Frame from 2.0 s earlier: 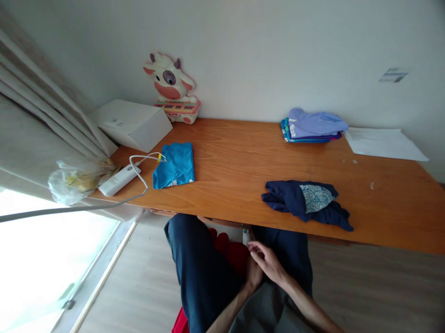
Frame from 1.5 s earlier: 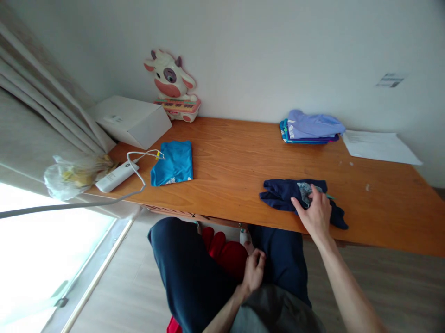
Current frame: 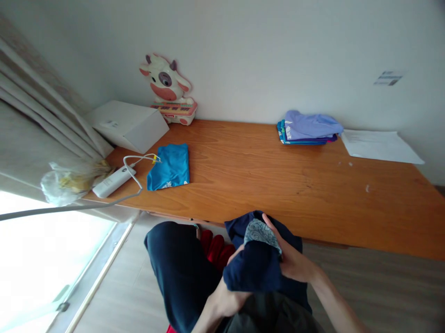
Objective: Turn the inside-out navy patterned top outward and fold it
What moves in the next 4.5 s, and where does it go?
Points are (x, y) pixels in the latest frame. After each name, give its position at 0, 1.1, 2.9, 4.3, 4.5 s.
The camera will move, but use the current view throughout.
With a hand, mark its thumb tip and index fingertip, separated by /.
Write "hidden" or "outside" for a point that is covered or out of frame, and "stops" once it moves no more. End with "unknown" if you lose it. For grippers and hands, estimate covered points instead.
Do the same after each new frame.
navy top with patterned shoulders: (257, 253) (284, 239) (286, 232) (275, 243) (283, 247)
left hand: (242, 268)/(238, 252) (266, 247)/(261, 245) (274, 228)/(274, 235) (252, 248)/(262, 249) (251, 264)/(268, 261)
right hand: (265, 267)/(263, 217) (298, 211)/(299, 208) unknown

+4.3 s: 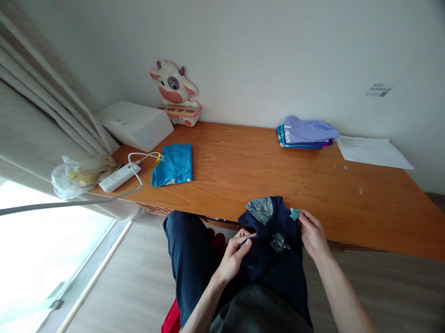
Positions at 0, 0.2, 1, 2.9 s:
navy top with patterned shoulders: (273, 239) (280, 240) (265, 213) (264, 217)
left hand: (252, 240)/(261, 242) (251, 251)/(266, 250) (254, 232)/(241, 213) (186, 188)/(193, 180)
right hand: (298, 214)/(296, 212) (316, 207)/(311, 205) (280, 185)/(276, 175) unknown

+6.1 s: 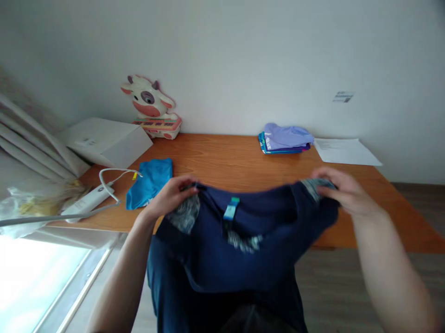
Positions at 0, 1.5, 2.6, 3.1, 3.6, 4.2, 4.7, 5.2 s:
navy top with patterned shoulders: (245, 237) (238, 199) (244, 242) (241, 232) (241, 220) (240, 202) (239, 204) (240, 200)
left hand: (197, 192)/(197, 188) (209, 237)/(207, 234) unknown
right hand: (315, 188)/(311, 182) (255, 249)/(259, 257) (317, 298)/(317, 280) (328, 290)/(320, 286) unknown

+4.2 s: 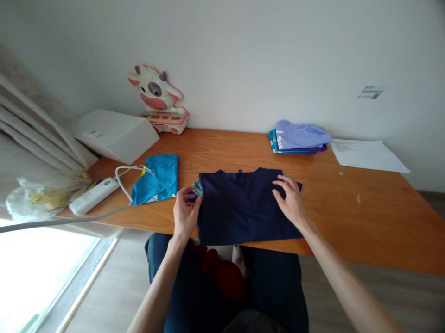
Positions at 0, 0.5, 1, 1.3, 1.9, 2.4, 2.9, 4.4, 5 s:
navy top with patterned shoulders: (247, 206) (246, 207) (246, 202) (245, 204) (245, 206) (243, 204) (246, 208) (254, 205) (259, 205)
left hand: (201, 198)/(193, 190) (202, 210)/(199, 208) (200, 175)/(197, 172) (197, 190)/(193, 188) (202, 239)/(198, 247) (202, 247)/(195, 244) (207, 250)/(204, 247) (280, 237)/(277, 231) (296, 239)/(296, 237)
right hand: (274, 192)/(271, 184) (275, 173)/(277, 170) (283, 163)/(284, 160) (282, 180)/(287, 171) (297, 228)/(302, 236) (242, 224)/(242, 221) (186, 211)/(191, 192) (265, 192)/(255, 185) (274, 187)/(267, 175)

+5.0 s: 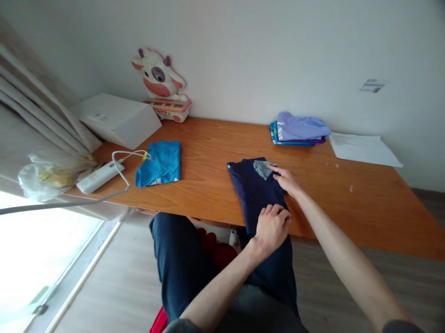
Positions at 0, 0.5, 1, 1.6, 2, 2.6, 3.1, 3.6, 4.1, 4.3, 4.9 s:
left hand: (291, 220)/(291, 218) (294, 216)/(295, 214) (283, 220)/(291, 211) (258, 229)/(268, 219) (253, 228)/(258, 227) (246, 230)/(251, 228) (244, 231)/(246, 229) (245, 232)/(247, 232) (250, 235)/(254, 238) (245, 235)/(248, 236) (255, 196)/(260, 182)
right hand: (274, 175)/(267, 163) (275, 172)/(269, 159) (275, 174)/(270, 162) (274, 174)/(270, 162) (272, 174)/(269, 163) (274, 179)/(275, 163) (281, 214)/(276, 206) (259, 192)/(254, 189) (226, 173)/(227, 167) (229, 180)/(230, 166) (254, 178)/(251, 167)

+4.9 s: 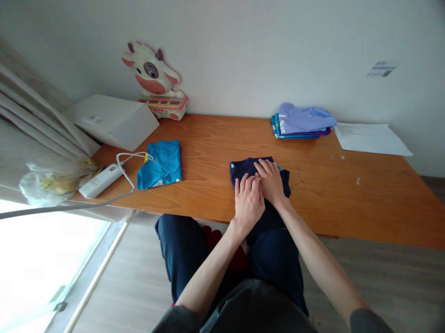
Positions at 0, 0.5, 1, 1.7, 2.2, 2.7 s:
navy top with patterned shoulders: (261, 192) (261, 196) (260, 203) (268, 221) (289, 252) (314, 241)
left hand: (258, 194)/(262, 180) (257, 194)/(255, 179) (255, 203)/(251, 187) (254, 220)/(255, 205) (245, 235)/(255, 233) (248, 211)/(261, 209)
right hand: (256, 175)/(252, 164) (257, 177)/(258, 163) (292, 233)/(288, 228) (290, 243)/(289, 242) unknown

